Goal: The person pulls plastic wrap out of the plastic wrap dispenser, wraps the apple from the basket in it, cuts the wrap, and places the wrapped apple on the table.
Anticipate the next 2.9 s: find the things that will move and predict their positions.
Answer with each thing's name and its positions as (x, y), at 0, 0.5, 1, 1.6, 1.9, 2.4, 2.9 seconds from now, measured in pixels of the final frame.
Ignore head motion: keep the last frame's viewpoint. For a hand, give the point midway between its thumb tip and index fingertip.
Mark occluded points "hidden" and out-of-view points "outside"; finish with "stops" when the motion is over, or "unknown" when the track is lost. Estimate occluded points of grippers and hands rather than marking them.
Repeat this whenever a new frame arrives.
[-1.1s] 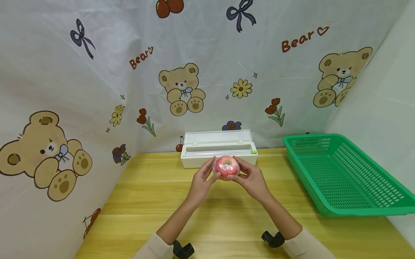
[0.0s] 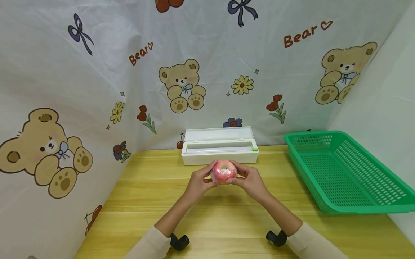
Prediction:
red apple in plastic wrap: (224, 172) (225, 174) (225, 179) (225, 186) stops
left hand: (222, 173) (224, 176) (223, 180) (225, 186) stops
right hand: (231, 171) (232, 174) (231, 178) (232, 185) stops

